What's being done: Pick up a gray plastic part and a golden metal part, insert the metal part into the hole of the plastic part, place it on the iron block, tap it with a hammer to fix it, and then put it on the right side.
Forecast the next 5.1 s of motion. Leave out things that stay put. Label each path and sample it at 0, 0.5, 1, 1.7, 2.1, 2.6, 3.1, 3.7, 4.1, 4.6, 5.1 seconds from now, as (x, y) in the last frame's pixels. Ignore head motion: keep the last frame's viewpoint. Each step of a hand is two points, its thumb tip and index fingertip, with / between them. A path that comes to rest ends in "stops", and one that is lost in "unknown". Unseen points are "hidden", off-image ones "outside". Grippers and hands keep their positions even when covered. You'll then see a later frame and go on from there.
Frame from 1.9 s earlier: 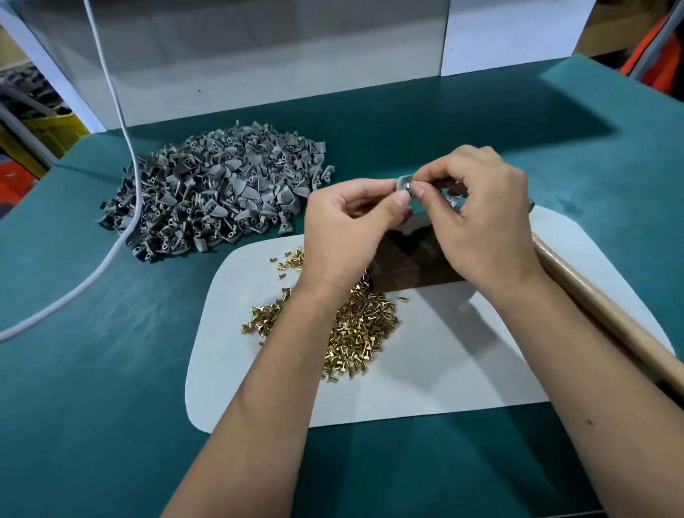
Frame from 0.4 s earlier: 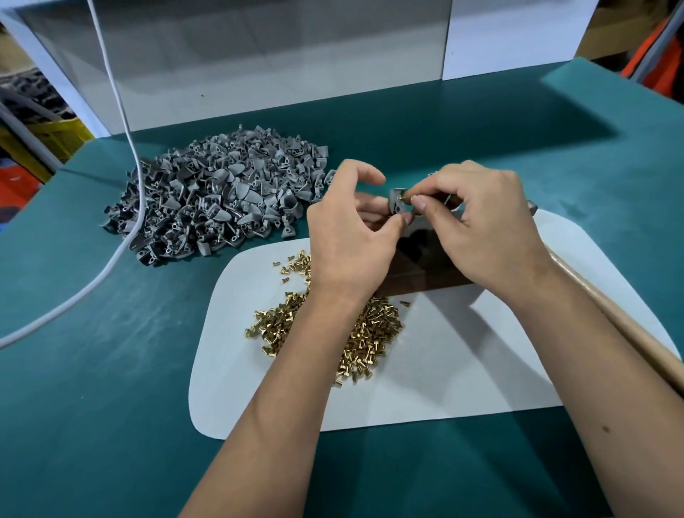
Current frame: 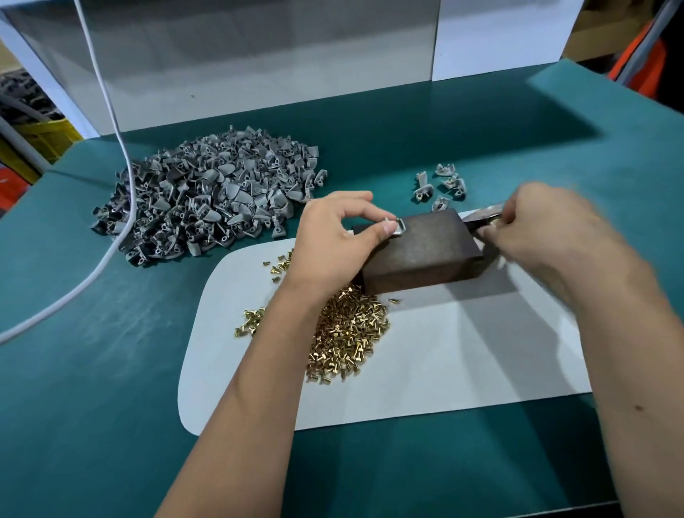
wooden-handled hammer: (486, 217) (501, 161) (441, 135) (419, 166) (439, 120) (414, 187) (440, 110) (441, 114) (439, 179) (516, 221) (492, 267)
left hand: (390, 225)/(394, 219) (390, 235)/(384, 230) (387, 237)/(384, 230) (391, 237)/(385, 229) (393, 238)/(385, 229) (392, 238)/(385, 230) (392, 239)/(384, 231) (392, 239)/(383, 234) (388, 238)/(386, 232) (386, 235)/(390, 232) (388, 227)/(394, 226)
right hand: (482, 232)/(511, 234) (501, 173)/(522, 205) (429, 139)/(441, 172) (417, 173)/(437, 198) (437, 131)/(447, 159) (412, 199)/(443, 223) (415, 139)/(426, 163) (422, 135)/(435, 161) (432, 187)/(455, 215) (529, 239)/(519, 229) (396, 232)/(389, 209)

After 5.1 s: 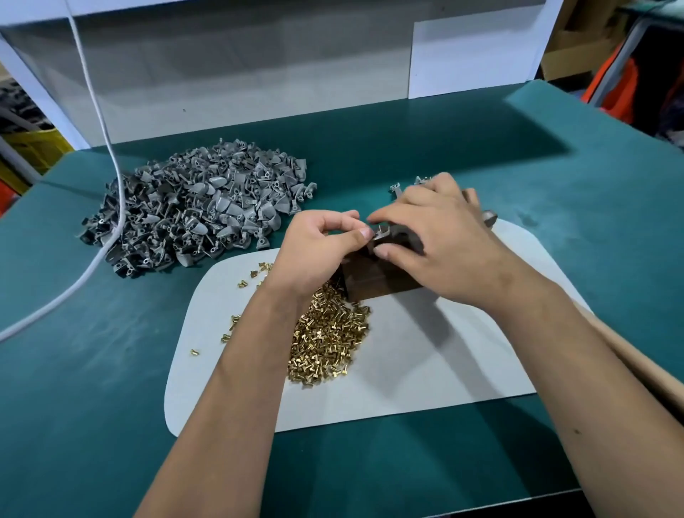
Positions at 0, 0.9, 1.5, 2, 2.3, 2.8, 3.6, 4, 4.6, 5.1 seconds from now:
gray plastic clip: hidden hidden (205, 247) hidden hidden hidden (313, 194) (345, 196) (368, 210) (368, 216)
small golden rivet: hidden hidden hidden hidden hidden hidden hidden (384, 206) (375, 217) (375, 221)
left hand: (368, 238)/(373, 237) (313, 205)/(329, 207) (210, 259)/(211, 245) (253, 242)/(252, 224) (259, 238)/(265, 229) (253, 234)/(260, 233) (304, 189)/(312, 189) (361, 214)/(349, 190) (370, 232)/(365, 204) (373, 238)/(363, 213)
right hand: (375, 242)/(368, 221) (352, 201)/(379, 208) (216, 332)/(197, 339) (220, 310)/(224, 310) (259, 291)/(236, 301) (251, 271)/(261, 270) (330, 235)/(319, 225) (386, 204)/(391, 193) (381, 210)/(388, 202) (384, 218)/(394, 216)

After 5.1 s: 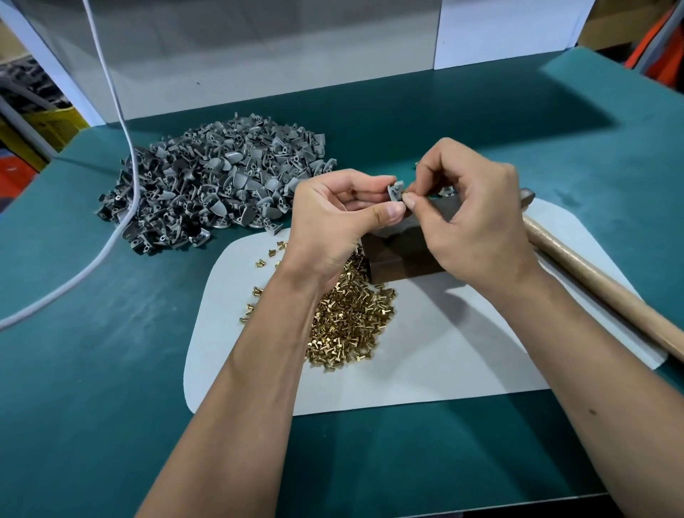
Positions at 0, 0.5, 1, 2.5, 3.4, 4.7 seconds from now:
wooden-handled hammer: (574, 265) (574, 265) (574, 265) (574, 265) (509, 210) (469, 141)
gray plastic clip: (395, 192) (386, 188) (402, 184) (390, 184) (419, 222) (418, 221)
small golden rivet: (404, 198) (396, 194) (408, 185) (397, 184) (415, 219) (414, 219)
left hand: (401, 216)/(391, 189) (390, 211)/(385, 185) (387, 187)/(392, 181) (398, 202)/(382, 182) (407, 225)/(402, 220) (409, 228)/(402, 225)
right hand: (413, 194)/(425, 192) (406, 188)/(407, 179) (419, 180)/(418, 183) (414, 185)/(409, 179) (513, 216)/(539, 234) (457, 150)/(490, 179)

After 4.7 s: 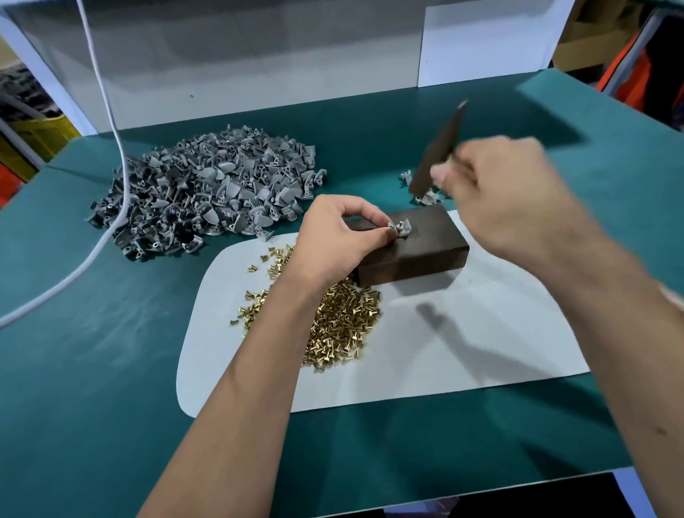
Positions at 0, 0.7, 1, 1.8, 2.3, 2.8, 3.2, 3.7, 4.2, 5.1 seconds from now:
wooden-handled hammer: (440, 154) (458, 125) (468, 121) (427, 187) (495, 220) (550, 275) stops
gray plastic clip: (403, 228) (403, 228) (402, 229) (401, 230) (397, 219) (385, 219) (380, 209) hidden hidden hidden
left hand: (394, 234)/(388, 231) (395, 233)/(388, 230) (395, 233)/(386, 230) (388, 234)/(383, 231) (389, 220)/(388, 227) (374, 218)/(380, 220) (375, 212)/(379, 223) (299, 204)/(299, 220) (255, 238)/(268, 219) (237, 182)/(233, 183)
right hand: (436, 161)/(467, 188) (434, 154)/(450, 178) (444, 148)/(459, 169) (421, 203)/(438, 220) (502, 228)/(505, 228) (387, 217)/(384, 197) (382, 207)/(388, 210) (395, 183)/(440, 201) (299, 245)/(303, 243) (297, 256)/(288, 254)

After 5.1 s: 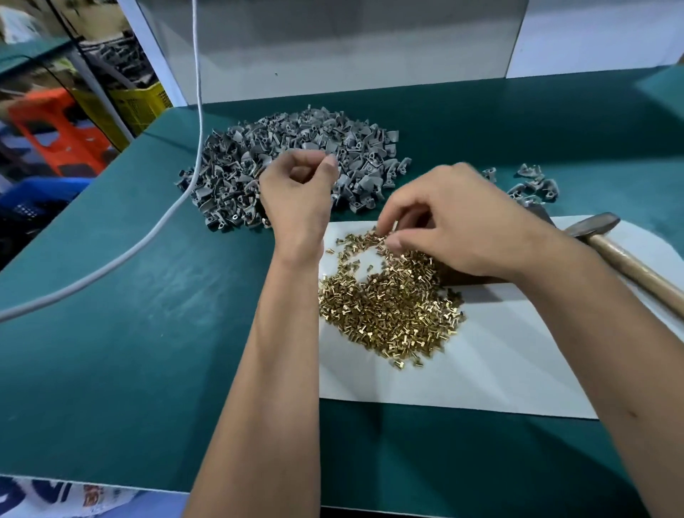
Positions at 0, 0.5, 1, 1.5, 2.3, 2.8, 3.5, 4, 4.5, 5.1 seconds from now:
gray plastic clip: (332, 161) (463, 192) (484, 199) (484, 206) (493, 207) (488, 196) (497, 203) (490, 192) stops
small golden rivet: hidden (504, 197) (496, 204) (494, 213) (500, 214) (499, 200) (502, 209) hidden hidden (499, 195)
left hand: (329, 163)/(324, 164) (456, 191)/(454, 175) (495, 216)/(486, 181) (494, 229)/(485, 188) (490, 229)/(487, 196) (495, 220)/(474, 187) (497, 224)/(490, 198) (491, 207)/(482, 192) (485, 205)/(487, 179) (480, 200)/(495, 192)
right hand: (385, 245)/(377, 241) (515, 193)/(505, 185) (507, 199)/(525, 177) (501, 209)/(518, 187) (505, 220)/(533, 174) (506, 194)/(511, 188) (502, 207)/(554, 179) (500, 195)/(512, 183) (514, 182)/(505, 188) (512, 190)/(506, 196)

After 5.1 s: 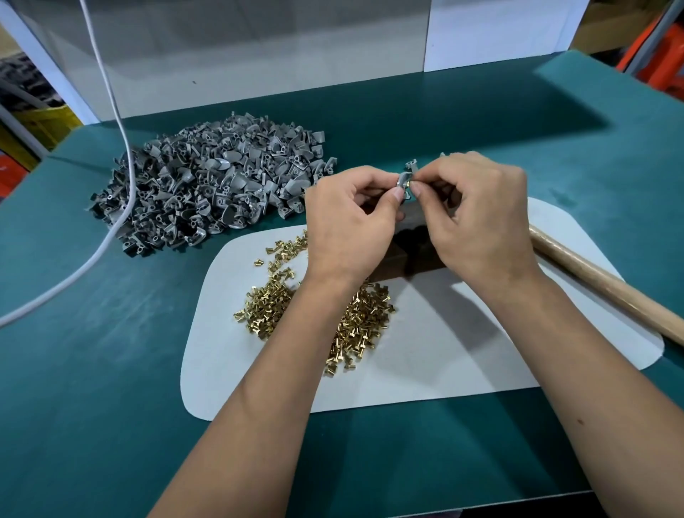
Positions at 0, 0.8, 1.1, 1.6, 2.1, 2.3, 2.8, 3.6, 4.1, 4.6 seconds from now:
wooden-handled hammer: (581, 271) (581, 271) (581, 271) (581, 271) (581, 271) (581, 271) (581, 271) (581, 271) (581, 271) (505, 208)
gray plastic clip: (404, 184) (413, 184) (403, 181) (402, 187) (403, 178) (401, 183) (399, 194) (405, 199) (414, 221) (413, 221)
small golden rivet: (409, 187) (409, 183) (409, 182) (407, 187) (411, 180) (408, 184) (405, 196) (408, 197) (413, 217) (412, 216)
left hand: (394, 194)/(405, 184) (401, 194)/(405, 194) (394, 190)/(398, 186) (391, 193)/(402, 200) (409, 202)/(397, 169) (407, 207)/(392, 175) (404, 223)/(393, 192) (402, 206)/(403, 191) (403, 219)/(401, 219) (403, 221)/(400, 218)
right hand: (419, 180)/(416, 187) (429, 185)/(421, 194) (418, 182)/(408, 179) (417, 180)/(415, 181) (420, 175)/(415, 180) (417, 180)/(412, 185) (415, 193)/(417, 200) (443, 164)/(437, 160) (474, 152)/(473, 144) (499, 219)/(528, 238)

